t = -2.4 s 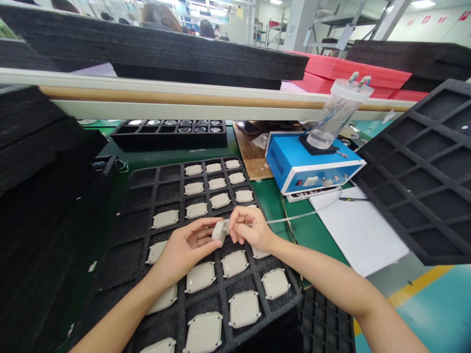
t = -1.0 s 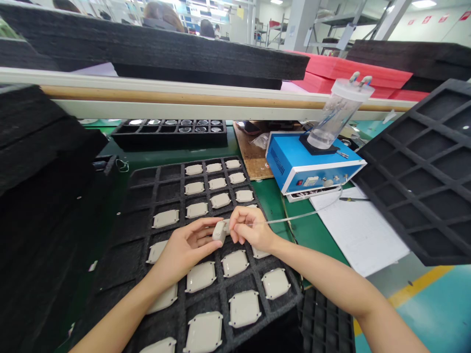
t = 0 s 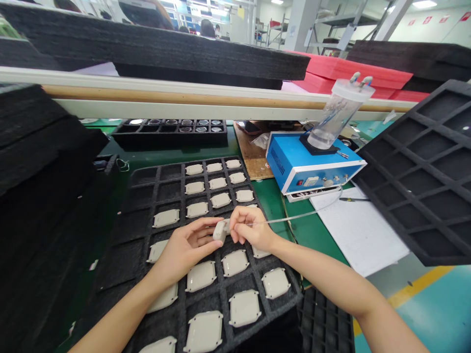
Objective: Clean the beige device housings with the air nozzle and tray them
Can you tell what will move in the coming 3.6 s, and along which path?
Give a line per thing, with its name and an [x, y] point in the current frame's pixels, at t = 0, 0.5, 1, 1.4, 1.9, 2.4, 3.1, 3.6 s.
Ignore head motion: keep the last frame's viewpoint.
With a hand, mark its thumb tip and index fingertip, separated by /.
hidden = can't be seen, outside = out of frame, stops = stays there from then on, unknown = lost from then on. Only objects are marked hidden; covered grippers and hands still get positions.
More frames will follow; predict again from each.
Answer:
beige device housing: [220, 231] [220, 232] [220, 232] [220, 231] [220, 231] [220, 230] [220, 232] [181, 208]
left hand: [224, 242]/[224, 223] [224, 241]/[224, 222] [225, 241]/[224, 222] [224, 241]/[224, 222] [226, 241]/[224, 222] [225, 240]/[224, 222] [224, 241]/[224, 223] [180, 202]/[192, 205]

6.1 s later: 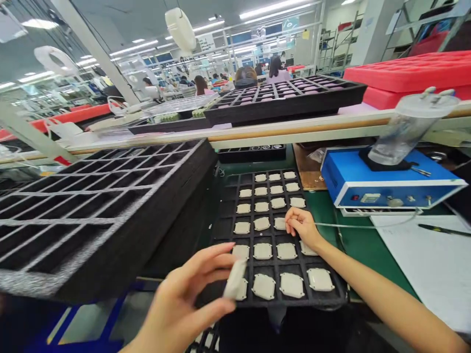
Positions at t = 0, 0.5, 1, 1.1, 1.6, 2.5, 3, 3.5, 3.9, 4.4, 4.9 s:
beige device housing: [235, 279] [272, 213] [277, 217] stops
left hand: [250, 286]/[247, 238] [273, 217]/[272, 205] [279, 225]/[280, 211] stops

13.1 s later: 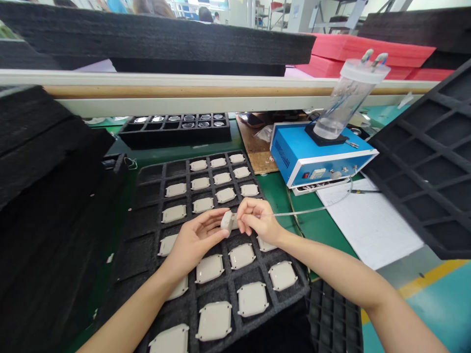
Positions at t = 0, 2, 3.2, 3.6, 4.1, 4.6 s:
beige device housing: [227, 222] [177, 172] stops
beige device housing: hidden hidden hidden [216, 222] [225, 227] [226, 226]
right hand: [243, 220]/[240, 219] [242, 214]/[243, 219] [237, 222]/[240, 225] [243, 226]/[243, 228] [241, 220]/[240, 223] [238, 220]/[239, 223]

